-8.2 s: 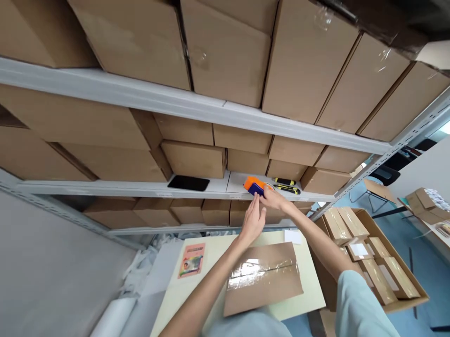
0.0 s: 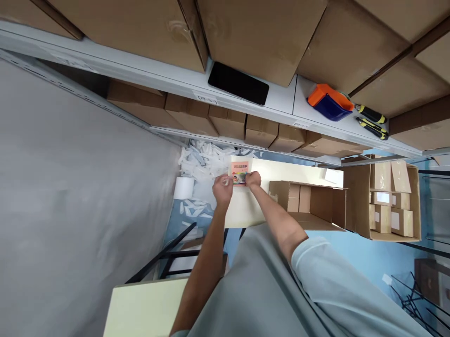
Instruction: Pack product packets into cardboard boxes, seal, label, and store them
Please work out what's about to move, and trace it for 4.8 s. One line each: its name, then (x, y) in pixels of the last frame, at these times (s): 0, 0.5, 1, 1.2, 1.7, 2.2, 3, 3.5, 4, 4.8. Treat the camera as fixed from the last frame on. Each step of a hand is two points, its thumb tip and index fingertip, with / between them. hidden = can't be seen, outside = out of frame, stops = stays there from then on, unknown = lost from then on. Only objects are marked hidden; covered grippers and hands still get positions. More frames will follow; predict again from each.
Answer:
pink product packet: (240, 172) (285, 183) (354, 222) (357, 218) (320, 214) (333, 204) (333, 204) hidden hidden hidden
translucent white wrapping sheet: (224, 168) (288, 181) (357, 223) (359, 218) (321, 213) (333, 204) (333, 204) hidden hidden hidden
left hand: (231, 178)/(231, 179) (291, 218)/(292, 203) (356, 222)/(344, 209) (350, 215)/(341, 211) (310, 207)/(307, 211) (295, 208)/(287, 189) (298, 203)/(285, 179) (287, 204)/(286, 192) (281, 196)/(279, 193) (278, 194)/(280, 189)
right hand: (247, 175)/(248, 176) (287, 196)/(288, 189) (350, 217)/(336, 212) (353, 213)/(342, 210) (324, 207)/(318, 210) (351, 206)/(345, 200) (323, 207)/(335, 187) (325, 206)/(327, 195) (324, 201)/(322, 198) (318, 202)/(315, 192)

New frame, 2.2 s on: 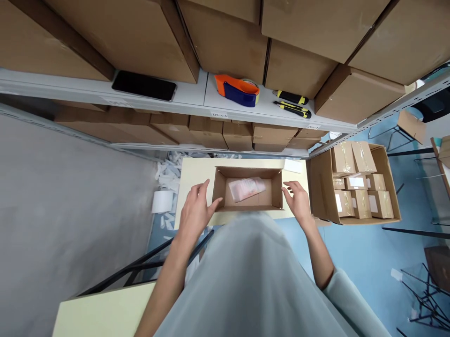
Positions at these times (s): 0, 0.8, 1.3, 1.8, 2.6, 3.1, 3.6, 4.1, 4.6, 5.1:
orange and blue tape dispenser: (237, 91) (237, 91) (237, 91) (237, 91) (237, 91) (229, 86) (232, 91) (244, 170) (241, 193) (234, 207)
left hand: (219, 197)/(211, 179) (240, 195)/(220, 172) (226, 197)/(224, 186) (225, 191)/(223, 188) (220, 189)/(222, 184) (231, 115)/(236, 109) (221, 144)/(224, 137) (231, 190)/(231, 185) (217, 205)/(213, 188) (202, 206)/(214, 203)
right hand: (283, 188)/(280, 184) (272, 197)/(279, 174) (273, 195)/(273, 184) (275, 191)/(274, 188) (267, 192)/(265, 183) (240, 101)/(238, 89) (241, 102)/(237, 90) (233, 188)/(234, 178) (229, 207)/(232, 199) (232, 223)/(237, 218)

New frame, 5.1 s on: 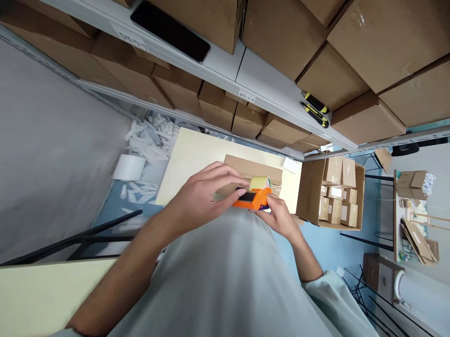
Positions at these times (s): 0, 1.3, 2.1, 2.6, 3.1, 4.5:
orange and blue tape dispenser: (255, 195) (263, 187) (259, 183) (270, 186) hidden (299, 171)
left hand: (243, 188)/(250, 187) (213, 172)/(208, 164) (219, 174)/(221, 178) (226, 172)/(226, 170) (224, 172)/(224, 173) (242, 169)/(238, 156)
right hand: (249, 210)/(251, 206) (265, 195)/(272, 197) (258, 190)/(266, 191) (268, 194)/(272, 195) unknown

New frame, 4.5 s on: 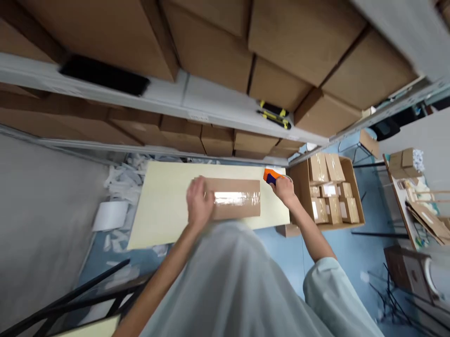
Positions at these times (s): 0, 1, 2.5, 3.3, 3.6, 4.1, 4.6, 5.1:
brown cardboard box: (232, 198) (215, 203) (225, 199) (224, 201) (223, 200) (220, 195) stops
orange and blue tape dispenser: (273, 178) (206, 89) (215, 102) stops
left hand: (212, 189)/(206, 177) (193, 157)/(188, 142) (200, 208)/(195, 190) (198, 212)/(195, 194) (197, 210)/(194, 193) (200, 205)/(197, 190) (204, 203)/(196, 187) (208, 206)/(202, 190)
right hand: (272, 183)/(276, 183) (224, 104)/(220, 95) (254, 200)/(260, 189) (254, 201)/(260, 190) (255, 200)/(260, 189) (250, 197)/(252, 188) (208, 207)/(201, 201) (207, 222)/(201, 210)

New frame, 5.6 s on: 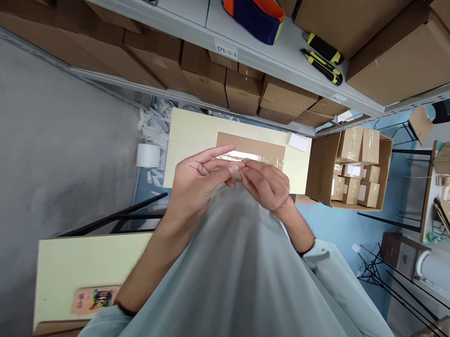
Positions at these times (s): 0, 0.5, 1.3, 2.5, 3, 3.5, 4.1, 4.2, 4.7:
left hand: (241, 164)/(234, 147) (240, 165)/(234, 147) (241, 163)/(235, 146) (238, 162)/(233, 148) (238, 161)/(232, 147) (255, 179)/(252, 171) (250, 177)/(246, 177) (250, 179)/(247, 177) (249, 180)/(245, 182)
right hand: (234, 182)/(230, 170) (235, 179)/(231, 170) (236, 179)/(231, 166) (251, 180)/(253, 178) (259, 164)/(258, 180) (254, 169)/(251, 175) (252, 173)/(248, 176) (252, 173)/(248, 177) (249, 177)/(246, 179)

